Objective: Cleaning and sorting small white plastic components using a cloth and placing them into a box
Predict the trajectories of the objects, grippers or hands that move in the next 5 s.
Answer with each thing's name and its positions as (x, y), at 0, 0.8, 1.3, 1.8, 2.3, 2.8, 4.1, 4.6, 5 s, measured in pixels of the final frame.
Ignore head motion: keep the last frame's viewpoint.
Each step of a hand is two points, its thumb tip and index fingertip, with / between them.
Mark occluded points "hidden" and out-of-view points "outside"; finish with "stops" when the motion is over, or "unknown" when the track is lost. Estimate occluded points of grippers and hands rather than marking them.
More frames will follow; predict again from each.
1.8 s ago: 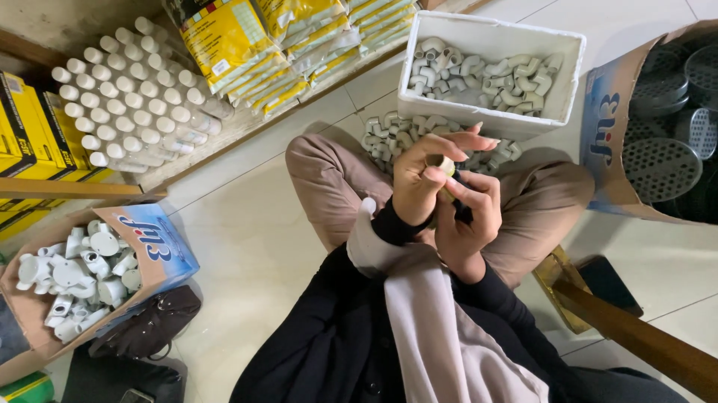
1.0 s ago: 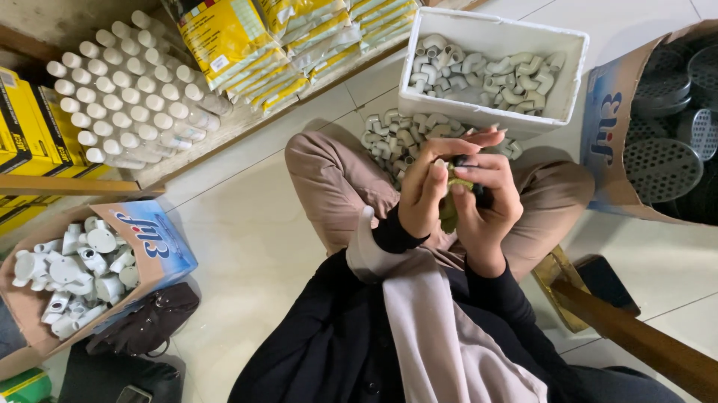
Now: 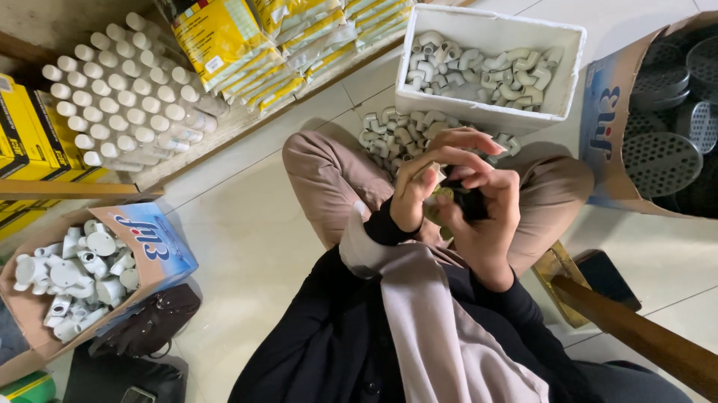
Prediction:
green cloth with black trim: (460, 201) (453, 190) (445, 234) (463, 181) (451, 198) (460, 197) (436, 217) (447, 200) (449, 191)
white plastic elbow fitting: (435, 177) (437, 175) (446, 195) (441, 170) (440, 159) (437, 158) (442, 176) (463, 136) hidden
left hand: (433, 170)/(491, 168) (420, 162)/(465, 165) (434, 197)/(478, 169) (450, 185)/(453, 159) (434, 162)/(436, 142) (425, 166)/(438, 141) (434, 178)/(432, 167) (454, 145)/(455, 133) (442, 148)/(449, 136)
right hand: (441, 193)/(471, 188) (440, 198)/(454, 202) (469, 191)/(475, 191) (457, 199)/(464, 184) (468, 188)/(476, 179) (498, 172)/(492, 161) (450, 180)/(449, 175) (468, 139)/(469, 132) (469, 134)/(472, 123)

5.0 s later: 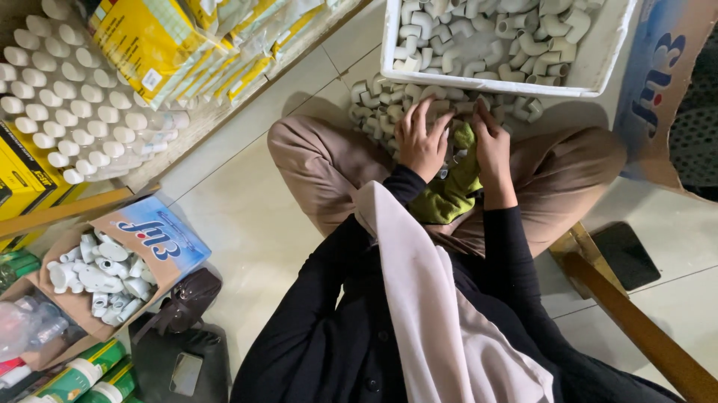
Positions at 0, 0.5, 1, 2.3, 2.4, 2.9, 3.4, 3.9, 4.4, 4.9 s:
green cloth with black trim: (452, 181) (478, 189) (483, 64) (485, 277) (486, 292) (471, 283) (461, 278) (427, 275) (451, 282) (459, 295)
white plastic elbow fitting: hidden hidden hidden (461, 212) (462, 238) (451, 262) (442, 261) (414, 231) (415, 242) (419, 285)
left hand: (444, 129)/(451, 115) (420, 106)/(430, 88) (431, 6)/(430, 9) (451, 227)/(447, 194) (445, 251)/(455, 227) (444, 270)/(452, 243) (444, 267)/(448, 240) (404, 240)/(408, 208) (391, 243)/(413, 220) (409, 298)/(429, 258)
right hand: (475, 112)/(480, 96) (546, 144)/(496, 136) outside (544, 232)/(537, 214) (563, 253)/(548, 254) (477, 283)/(494, 254) (480, 259)/(484, 252) (435, 266)/(418, 278) (480, 281)/(493, 273) (477, 319)/(491, 280)

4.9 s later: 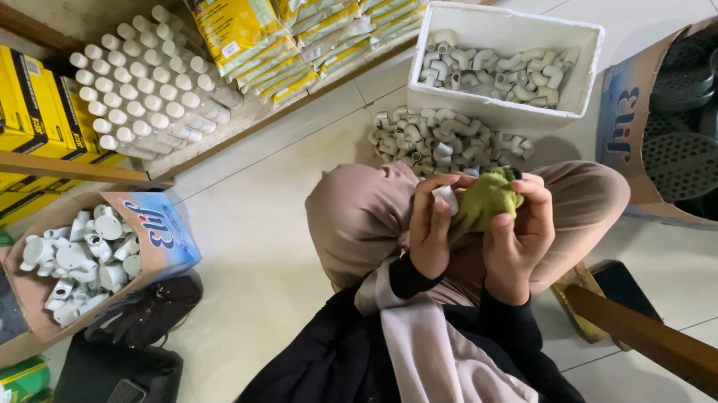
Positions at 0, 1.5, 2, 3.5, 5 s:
green cloth with black trim: (485, 201) (468, 203) (472, 195) (452, 194) (460, 204)
white plastic elbow fitting: (445, 198) (463, 174) (456, 186) (436, 172) (474, 143)
left hand: (437, 203)/(456, 177) (441, 171)/(470, 169) (429, 174)/(470, 169) (423, 152)/(456, 138) (463, 152)/(466, 135)
right hand: (503, 215)/(513, 189) (466, 201)/(461, 208) (481, 189)/(492, 186) (459, 182)/(469, 179) (474, 152)/(480, 142)

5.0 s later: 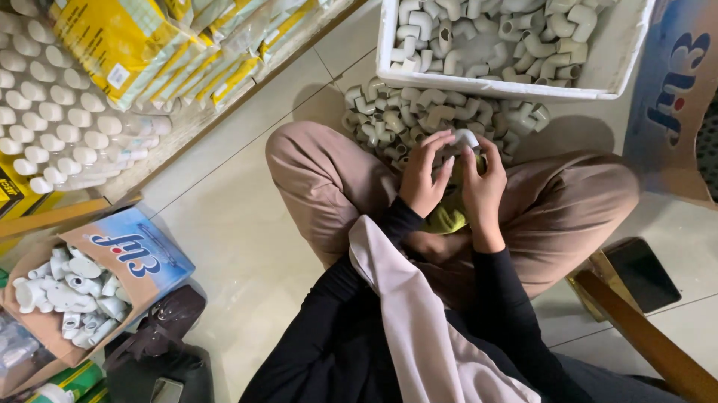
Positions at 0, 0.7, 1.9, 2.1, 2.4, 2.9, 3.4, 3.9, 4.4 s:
green cloth with black trim: (451, 213) (464, 201) (459, 202) (455, 227) (497, 248) (430, 280) (419, 286) (424, 297) (428, 290)
white plastic elbow fitting: hidden hidden (501, 58) (482, 148) (433, 248) (393, 296) (391, 271) (394, 307) (403, 294)
left hand: (451, 156)/(454, 135) (461, 18)/(468, 4) (507, 91)/(482, 45) (465, 169)/(485, 99) (417, 239)/(445, 222) (368, 294)/(407, 277) (360, 266)/(399, 235) (361, 295)/(415, 279) (403, 279)/(449, 254)
right hand: (466, 146)/(474, 132) (491, 161)/(470, 147) (489, 163)/(466, 164) (500, 201)/(480, 182) (544, 251)/(569, 213) (428, 277)/(412, 285) (424, 288)/(392, 294) (425, 281)/(419, 277) (428, 276)/(431, 282)

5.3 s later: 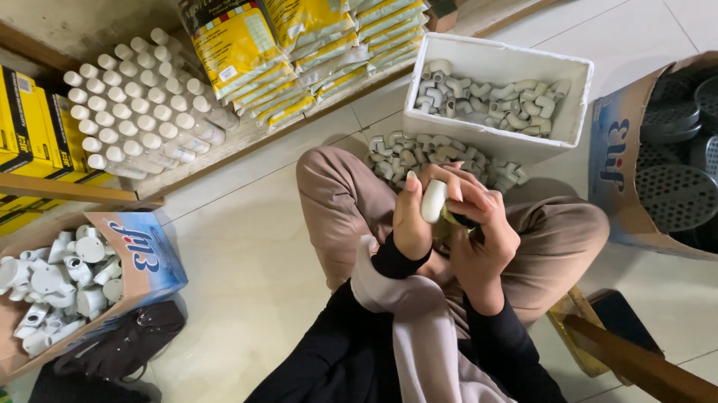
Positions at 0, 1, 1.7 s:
green cloth with black trim: (457, 218) (461, 200) (465, 194)
white plastic elbow fitting: (433, 200) (457, 173) (456, 175)
left hand: (407, 170)/(468, 196) (465, 204)/(459, 146) (459, 201)/(461, 162)
right hand: (462, 207)/(451, 209) (473, 192)/(454, 185) (483, 193)/(464, 192)

